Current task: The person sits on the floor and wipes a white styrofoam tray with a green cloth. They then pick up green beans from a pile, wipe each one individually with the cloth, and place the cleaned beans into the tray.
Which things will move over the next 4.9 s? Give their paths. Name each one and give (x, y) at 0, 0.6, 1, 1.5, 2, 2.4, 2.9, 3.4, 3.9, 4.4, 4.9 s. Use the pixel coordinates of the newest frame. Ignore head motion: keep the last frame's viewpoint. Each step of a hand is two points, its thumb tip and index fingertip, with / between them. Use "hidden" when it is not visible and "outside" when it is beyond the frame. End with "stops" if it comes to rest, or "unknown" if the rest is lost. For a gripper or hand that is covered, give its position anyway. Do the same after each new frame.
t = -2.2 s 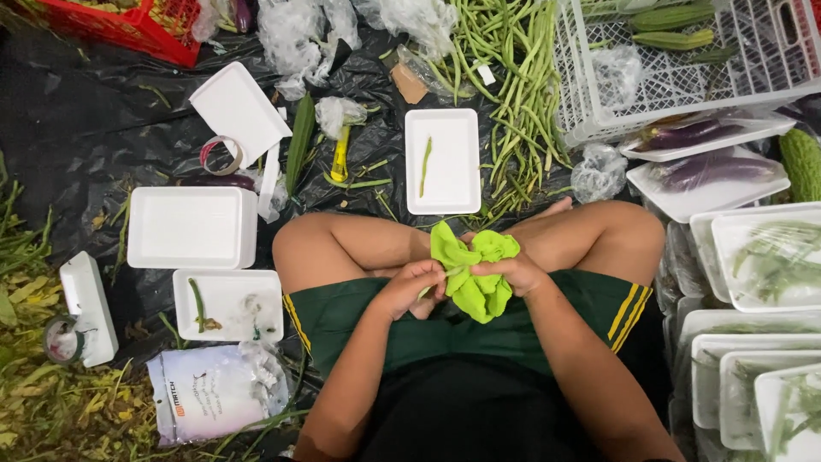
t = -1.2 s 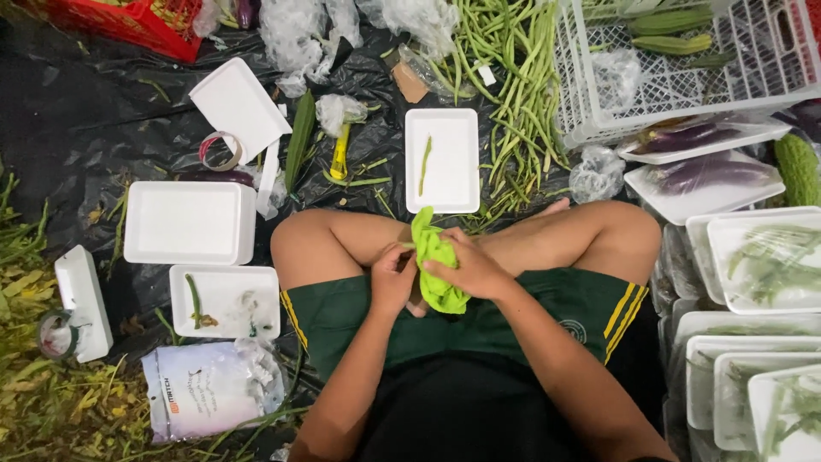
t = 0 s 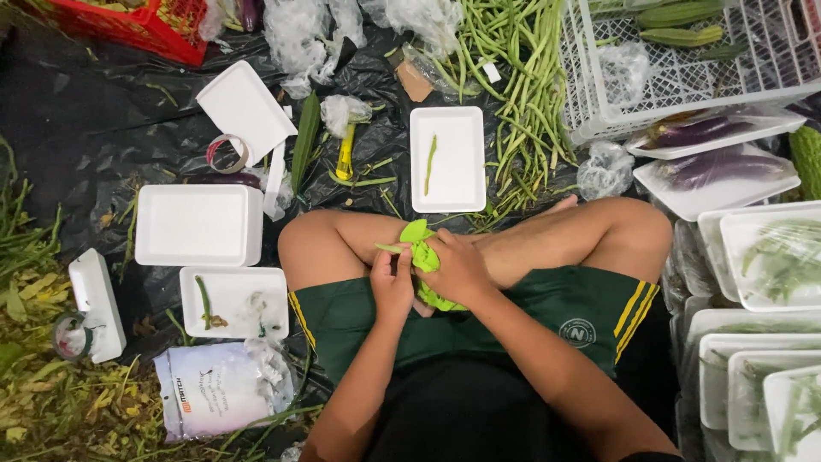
lime green cloth: (422, 259) (433, 260) (438, 263) (446, 275) (453, 277) (458, 268) (458, 252) (451, 274) (460, 274) (454, 259) (439, 273)
curved green bean: (395, 249) (383, 248) (379, 243) (427, 246) (433, 254) (430, 260) (412, 254) (430, 251) (437, 267) (391, 253) (403, 238)
left hand: (407, 250)/(410, 244) (400, 246)/(392, 238) (379, 244)/(383, 232) (421, 258)/(425, 234) (426, 268)/(433, 231) (432, 264)/(435, 249) (407, 259)/(413, 249) (429, 265)/(435, 266) (434, 284)/(434, 291) (396, 258)/(399, 256) (414, 246)/(413, 247)
right hand: (417, 267)/(426, 245) (422, 265)/(435, 246) (445, 240)/(443, 242) (436, 267)/(437, 248) (436, 258)/(438, 251) (452, 238)/(451, 239) (469, 218)/(468, 218) (440, 263)/(443, 243) (453, 250)/(456, 251) (465, 235)/(463, 227) (423, 260)/(432, 247)

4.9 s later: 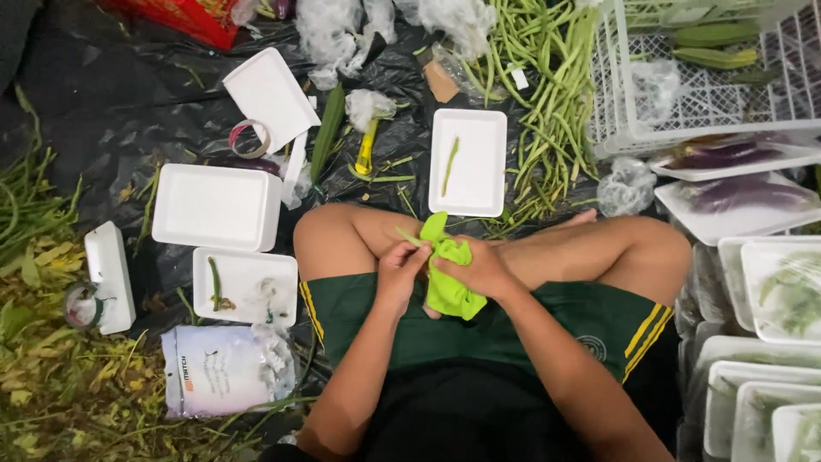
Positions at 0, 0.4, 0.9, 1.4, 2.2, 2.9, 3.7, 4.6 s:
lime green cloth: (450, 276) (448, 276) (445, 277) (454, 268) (589, 270) (587, 269) (608, 248) (588, 250)
curved green bean: (414, 240) (410, 240) (403, 242) (428, 254) (426, 236) (476, 176) (466, 180) (466, 180)
left hand: (427, 248)/(425, 249) (424, 249)/(420, 244) (414, 244)/(414, 247) (434, 252)/(434, 248) (439, 252)/(439, 251) (493, 186)/(495, 178) (540, 178)/(538, 171) (457, 248)/(455, 227)
right hand: (435, 263)/(444, 250) (436, 274)/(447, 252) (433, 262)/(438, 259) (448, 256)/(457, 244) (569, 257)/(568, 253) (603, 247)/(589, 243) (627, 213)/(625, 213) (620, 224)/(617, 224)

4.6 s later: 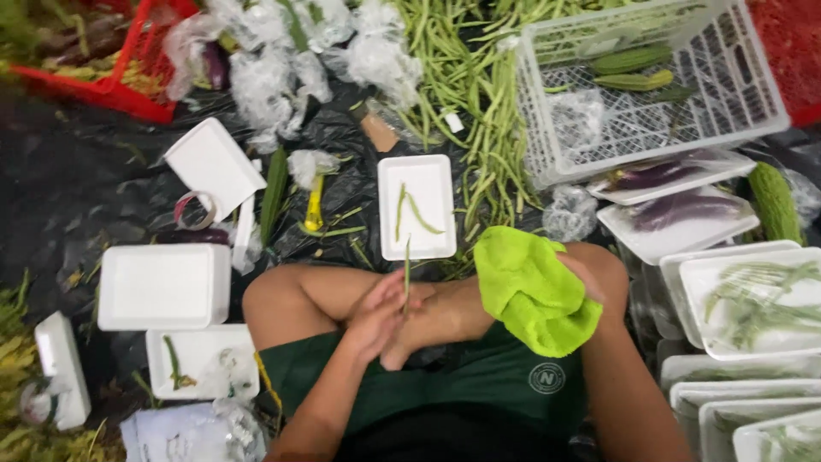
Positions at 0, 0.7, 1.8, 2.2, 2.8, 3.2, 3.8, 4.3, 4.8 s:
lime green cloth: (532, 290) (432, 342) (426, 325) (430, 339) (427, 339) (428, 340) (417, 353) (415, 365) (403, 375)
slim green bean: (407, 272) (415, 319) (374, 316) (389, 353) (403, 347) (378, 322) (378, 318) hidden hidden
left hand: (404, 297)/(403, 272) (406, 331)/(411, 316) (374, 311)/(380, 321) (407, 335)/(397, 345) (411, 327)/(404, 337) (378, 308)/(379, 309) (387, 309)/(378, 307) (389, 334)/(390, 333) (384, 333)/(379, 338)
right hand: (559, 263)/(558, 262) (416, 335)/(417, 301) (435, 302)/(435, 290) (426, 316)/(425, 294) (421, 319)/(420, 301) (427, 308)/(425, 302) (401, 334)/(402, 329) (394, 343)/(394, 336) (372, 353)/(383, 353)

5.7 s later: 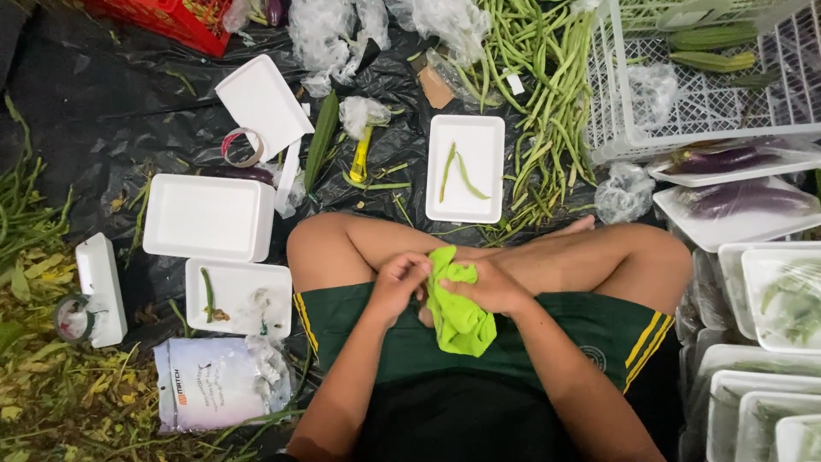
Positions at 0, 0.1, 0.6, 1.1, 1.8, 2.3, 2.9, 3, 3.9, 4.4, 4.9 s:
lime green cloth: (459, 305) (456, 299) (443, 303) (446, 306) (447, 290) (448, 295) (448, 292) (444, 298) (584, 285) (598, 276) (560, 289)
slim green bean: (427, 278) (429, 284) (410, 264) (404, 252) (429, 243) (430, 246) (429, 245) (421, 238) (458, 191) (464, 186) (464, 186)
left hand: (428, 266)/(431, 263) (420, 260)/(424, 258) (397, 246)/(401, 249) (395, 243)/(394, 243) (430, 263)/(429, 248) (433, 260)/(433, 254) (430, 257)/(429, 249) (422, 251)/(423, 245) (470, 193)/(464, 196) (551, 166)/(544, 169) (574, 136)/(569, 141)
right hand: (441, 284)/(442, 281) (442, 273)/(445, 269) (420, 286)/(440, 290) (424, 286)/(445, 298) (446, 273)/(452, 260) (432, 275)/(453, 281) (432, 273)/(446, 274) (432, 284)/(442, 279) (584, 256)/(579, 244) (593, 243)/(580, 241) (556, 262)/(545, 248)

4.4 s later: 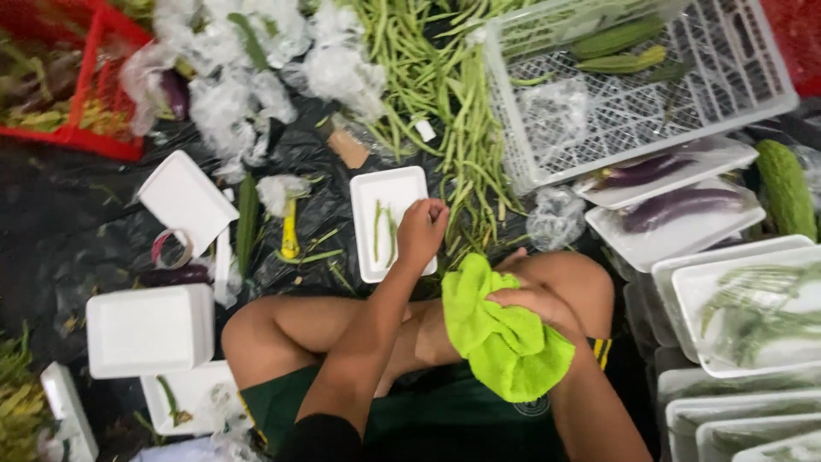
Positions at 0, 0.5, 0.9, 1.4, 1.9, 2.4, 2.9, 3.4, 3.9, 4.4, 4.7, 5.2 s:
lime green cloth: (503, 330) (488, 331) (491, 322) (501, 321) (477, 324) (363, 354) (368, 355) (366, 346) (384, 326) (376, 337) stops
pale green bean: hidden hidden (424, 171) (334, 331) (353, 352) hidden hidden hidden (358, 372) (349, 357) (343, 348) (332, 331)
left hand: (446, 213)/(440, 217) (466, 174)/(463, 178) (418, 170)/(418, 166) (311, 297)/(321, 299) (343, 323)/(342, 302) (349, 319)/(354, 311) (335, 317)/(342, 314) (333, 323)/(344, 307) (364, 329)/(368, 314) (357, 320)/(363, 325) (353, 326)/(362, 335) (322, 326)/(344, 332)
right hand: (489, 299)/(484, 291) (477, 306)/(471, 287) (481, 281)/(475, 285) (487, 280)/(487, 294) (474, 294)/(481, 279) (338, 350)/(357, 329) (348, 350)/(366, 328) (346, 330)/(362, 321) (374, 303)/(389, 295) (360, 324)/(372, 308) (361, 320)/(370, 312) (369, 310)/(374, 304)

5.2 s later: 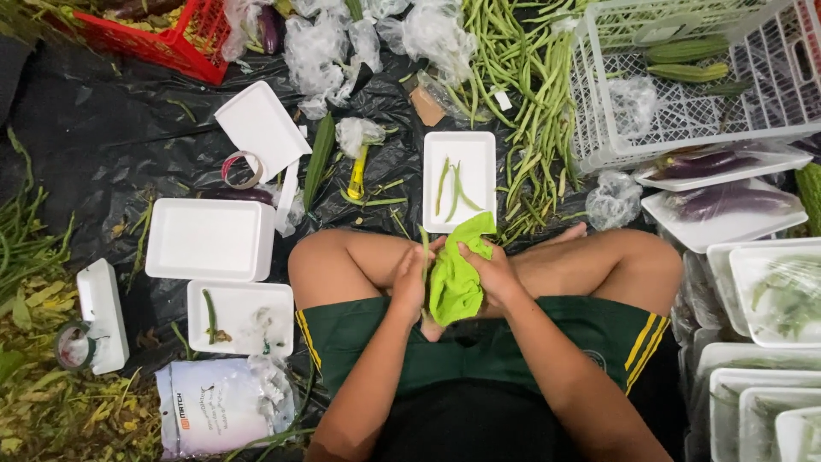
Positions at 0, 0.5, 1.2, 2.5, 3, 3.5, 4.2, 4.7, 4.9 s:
lime green cloth: (458, 272) (458, 278) (454, 279) (443, 294) (442, 301) (442, 314) (448, 309) (456, 322) (455, 296)
pale green bean: (425, 257) (430, 254) (438, 249) (419, 245) (415, 241) (418, 249) (422, 271) (422, 292) (427, 289)
left hand: (418, 249)/(434, 260) (441, 253)/(442, 270) (435, 249)/(435, 269) (414, 244)/(419, 252) (413, 243)/(423, 251) (416, 246)/(429, 250) (421, 246)/(438, 238) (418, 247)/(436, 240) (430, 244)/(440, 231)
right hand: (461, 245)/(458, 246) (451, 255)/(452, 256) (446, 259)/(448, 258) (436, 286)/(427, 258) (436, 295)/(427, 285) (429, 314)/(425, 302) (450, 300)/(444, 288) (446, 317)/(439, 288) (449, 288)/(451, 266)

